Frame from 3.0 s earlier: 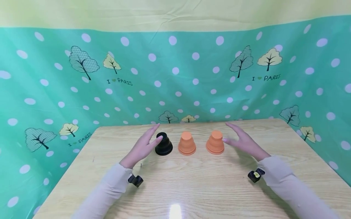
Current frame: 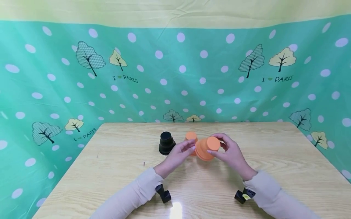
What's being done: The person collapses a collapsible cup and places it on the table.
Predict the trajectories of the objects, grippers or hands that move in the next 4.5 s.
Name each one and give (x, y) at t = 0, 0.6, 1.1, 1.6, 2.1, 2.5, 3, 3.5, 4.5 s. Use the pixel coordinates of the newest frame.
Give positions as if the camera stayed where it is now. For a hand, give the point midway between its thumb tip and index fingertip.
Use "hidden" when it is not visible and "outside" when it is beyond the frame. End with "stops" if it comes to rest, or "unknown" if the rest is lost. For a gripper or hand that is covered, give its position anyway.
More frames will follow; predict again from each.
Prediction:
orange collapsible cup: (207, 148) (203, 150) (201, 152) (199, 152) (198, 151) (198, 153) (198, 153) stops
right hand: (208, 144) (204, 149) (200, 152) (199, 154) (207, 146) (205, 143) (202, 143) (200, 145) (197, 146)

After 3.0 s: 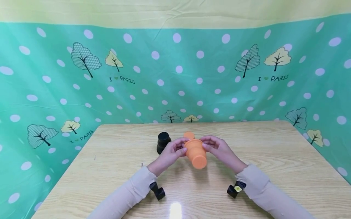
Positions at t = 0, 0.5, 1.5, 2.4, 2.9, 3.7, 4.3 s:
orange collapsible cup: (196, 153) (196, 154) (194, 155) (195, 149) (198, 145) (194, 144) (195, 152)
left hand: (188, 146) (188, 146) (188, 147) (188, 143) (189, 141) (186, 139) (189, 144)

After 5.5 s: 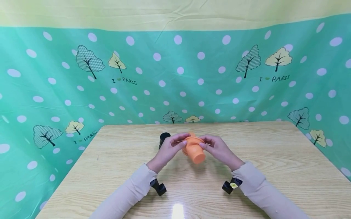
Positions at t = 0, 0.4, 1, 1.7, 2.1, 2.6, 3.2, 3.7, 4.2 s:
left hand: (187, 139) (188, 139) (187, 140) (190, 143) (192, 145) (192, 143) (189, 139) (189, 139) (190, 143)

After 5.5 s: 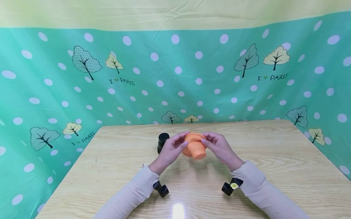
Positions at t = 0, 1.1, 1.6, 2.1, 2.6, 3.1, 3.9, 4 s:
left hand: (187, 138) (187, 140) (187, 142) (186, 141) (187, 141) (189, 143) (190, 146) (190, 147)

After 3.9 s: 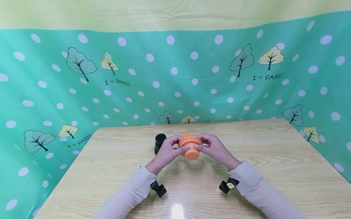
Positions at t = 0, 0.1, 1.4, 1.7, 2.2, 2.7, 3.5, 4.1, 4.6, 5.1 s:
left hand: (187, 147) (186, 147) (187, 139) (187, 138) (186, 138) (188, 142) (188, 138) (188, 139) (188, 140) (189, 142)
right hand: (190, 145) (190, 145) (195, 139) (196, 138) (195, 138) (190, 148) (192, 145) (191, 145) (191, 147) (189, 147)

